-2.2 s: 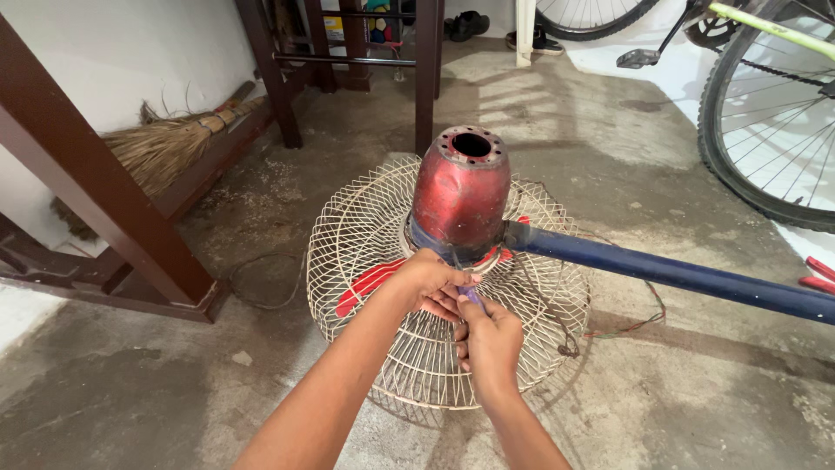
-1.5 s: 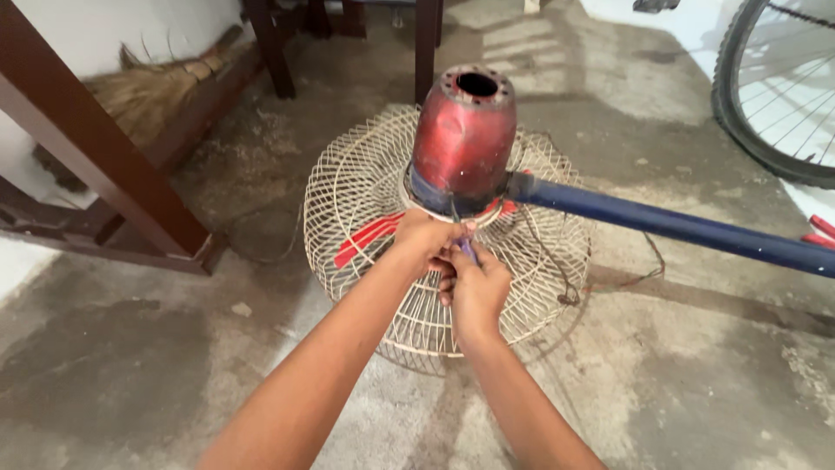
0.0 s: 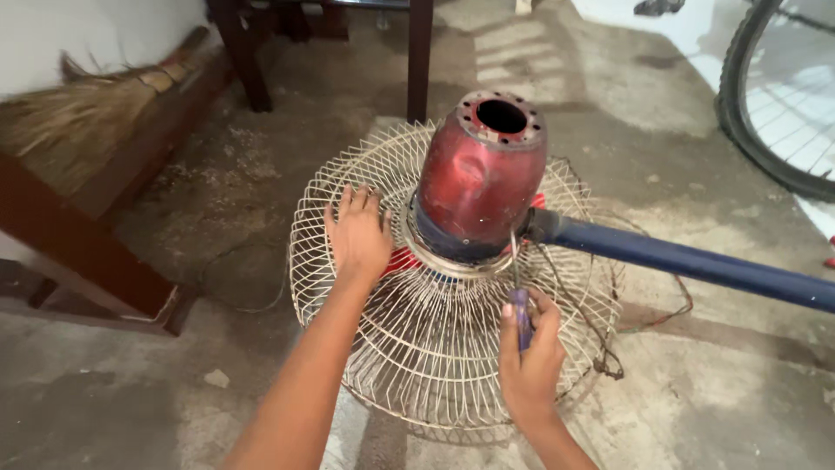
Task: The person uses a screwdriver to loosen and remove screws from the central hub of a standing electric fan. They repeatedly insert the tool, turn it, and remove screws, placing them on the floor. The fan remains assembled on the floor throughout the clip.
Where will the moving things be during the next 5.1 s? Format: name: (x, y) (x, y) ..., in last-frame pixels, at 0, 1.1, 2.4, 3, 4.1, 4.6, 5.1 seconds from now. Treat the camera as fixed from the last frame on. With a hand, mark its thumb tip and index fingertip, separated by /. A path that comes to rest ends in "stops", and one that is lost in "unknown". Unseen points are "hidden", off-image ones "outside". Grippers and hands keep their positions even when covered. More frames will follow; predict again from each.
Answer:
purple-handled screwdriver: (519, 298) (537, 318) (481, 296) (494, 306) (479, 288) (477, 299) (477, 301)
left hand: (389, 210)/(377, 187) (395, 254)/(380, 222) (408, 275)/(391, 244) (385, 325)/(391, 242) stops
right hand: (508, 308)/(532, 289) (530, 318)/(515, 327) (474, 318)/(500, 284) (490, 325)/(502, 291) (470, 303)/(467, 306) (469, 310)/(465, 310) (476, 300)/(466, 295)

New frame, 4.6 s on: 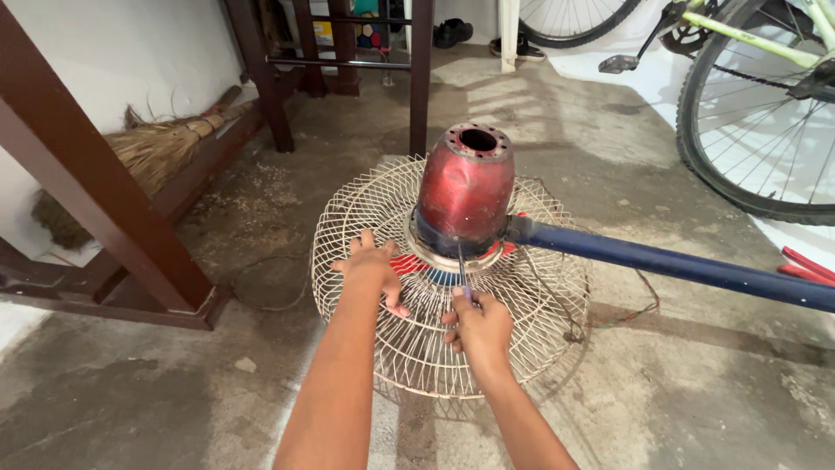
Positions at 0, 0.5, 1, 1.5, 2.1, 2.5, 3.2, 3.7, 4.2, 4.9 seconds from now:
purple-handled screwdriver: (465, 283) (465, 286) (467, 294) (469, 288) (468, 285) (463, 264) (462, 268) (464, 280) stops
left hand: (389, 307)/(394, 245) (391, 308)/(396, 247) (391, 309)/(396, 247) (390, 308)/(395, 248) (390, 310)/(395, 248) (389, 310)/(395, 248) (457, 257)/(451, 274) (454, 273)/(455, 272) stops
right hand: (458, 290)/(455, 294) (463, 283)/(456, 283) (467, 278)/(459, 289) (469, 277)/(461, 288) (465, 271)/(459, 276) (461, 283)/(460, 286) (457, 287)/(462, 281) (459, 293)/(471, 278) stops

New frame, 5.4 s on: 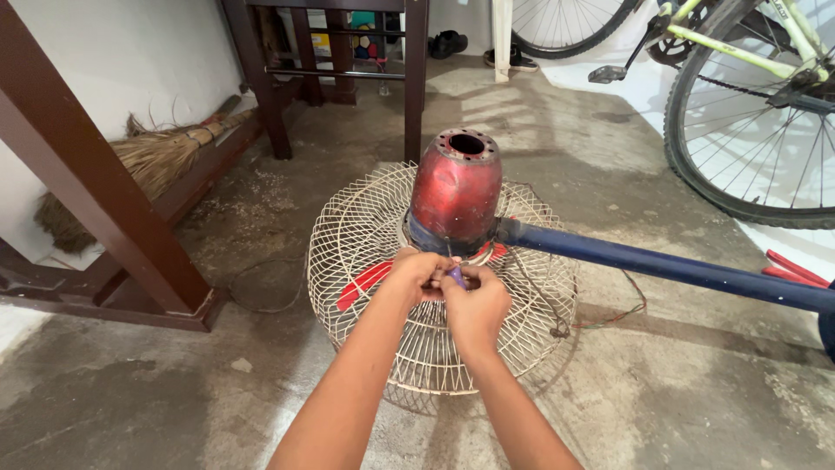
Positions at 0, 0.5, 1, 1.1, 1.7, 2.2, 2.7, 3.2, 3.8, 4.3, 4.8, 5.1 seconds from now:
left hand: (455, 263)/(445, 266) (455, 257)/(450, 261) (457, 271)/(459, 275) (463, 270)/(459, 275) (468, 272)/(444, 282) stops
right hand: (447, 275)/(461, 269) (464, 263)/(452, 277) (459, 283)/(462, 306) (459, 281)/(468, 292) (450, 283)/(448, 303) stops

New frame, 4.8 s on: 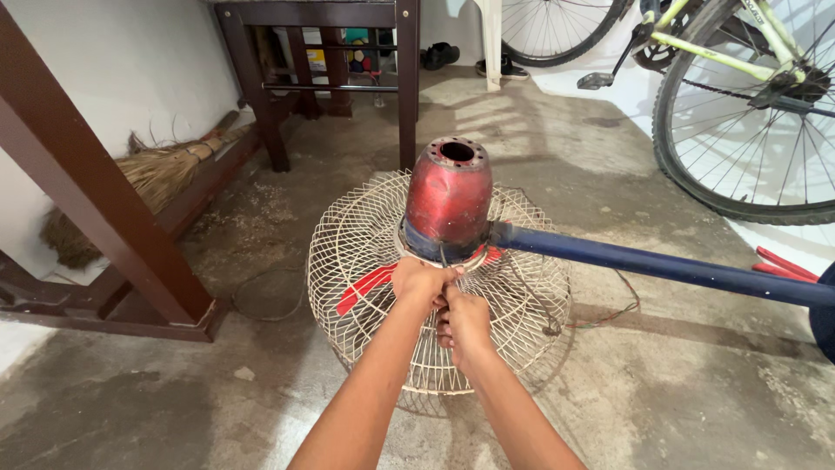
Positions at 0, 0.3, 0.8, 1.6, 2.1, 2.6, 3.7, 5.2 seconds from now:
right hand: (447, 283)/(438, 304) (447, 285)/(439, 305) (448, 283)/(440, 305) (449, 283)/(440, 304) (445, 288)/(442, 302) (467, 279)/(452, 288) (448, 294)/(452, 287) (462, 271)/(454, 278)

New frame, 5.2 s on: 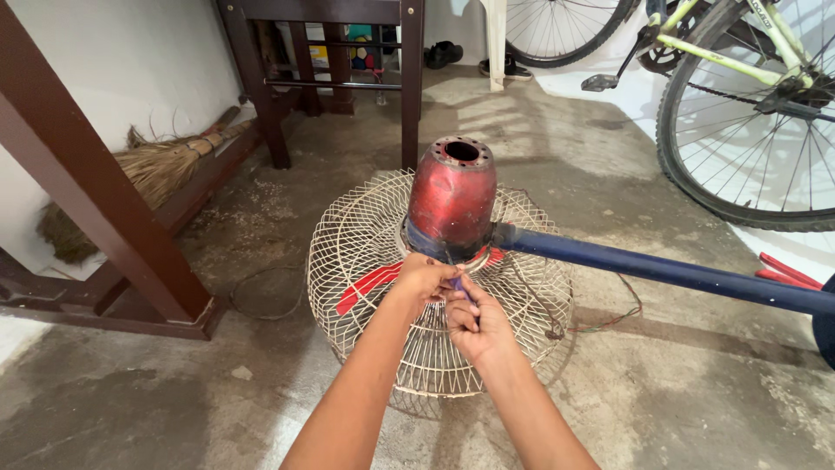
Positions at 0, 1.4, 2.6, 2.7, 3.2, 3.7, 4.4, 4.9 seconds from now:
purple-handled screwdriver: (457, 281) (454, 278) (455, 278) (459, 269) (452, 296) (450, 293) (528, 295) (662, 398)
left hand: (459, 271)/(453, 277) (450, 279)/(448, 275) (417, 299)/(401, 263) (423, 313)/(401, 262) (412, 325)/(399, 269) (417, 328)/(401, 269) (412, 321)/(385, 261) (568, 297)/(603, 264)
right hand: (465, 273)/(458, 279) (453, 285)/(456, 294) (459, 278)/(460, 285) (458, 273)/(462, 276) (455, 289)/(449, 295) (455, 310)/(460, 280) (508, 302)/(524, 282) (634, 406)/(651, 402)

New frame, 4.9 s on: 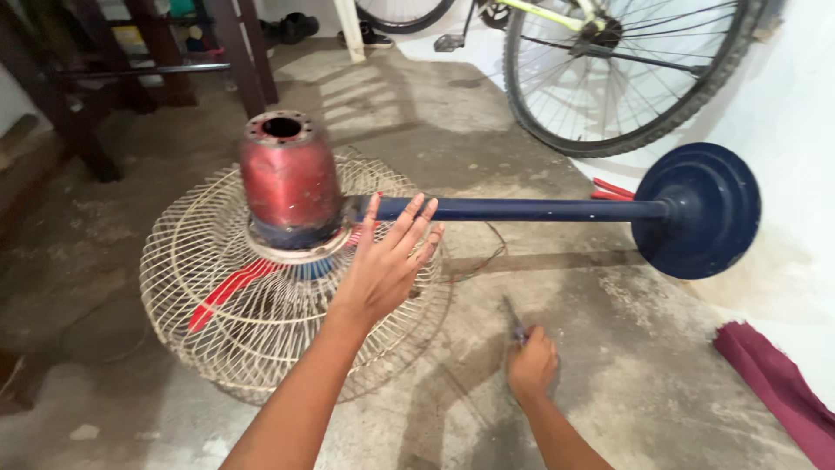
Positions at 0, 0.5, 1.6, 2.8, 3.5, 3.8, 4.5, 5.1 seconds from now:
purple-handled screwdriver: (518, 329) (557, 340) hidden hidden hidden hidden hidden hidden
red-handled pliers: (617, 192) (617, 192) (616, 206) (617, 179) (566, 194) (641, 133) (636, 283) hidden
left hand: (415, 260)/(439, 221) (547, 190)/(569, 148) (543, 158)/(550, 143) (511, 167)/(511, 150) (503, 136)/(505, 115) (516, 86)/(525, 65) (601, 213)/(591, 179) (626, 212)/(612, 198)
right hand: (515, 339)/(529, 332) (677, 171)/(700, 161) (595, 216)/(596, 208) (593, 200)/(599, 206) (574, 196)/(576, 202) (645, 152)/(657, 148) (742, 245)/(742, 247) (757, 277)/(751, 279)

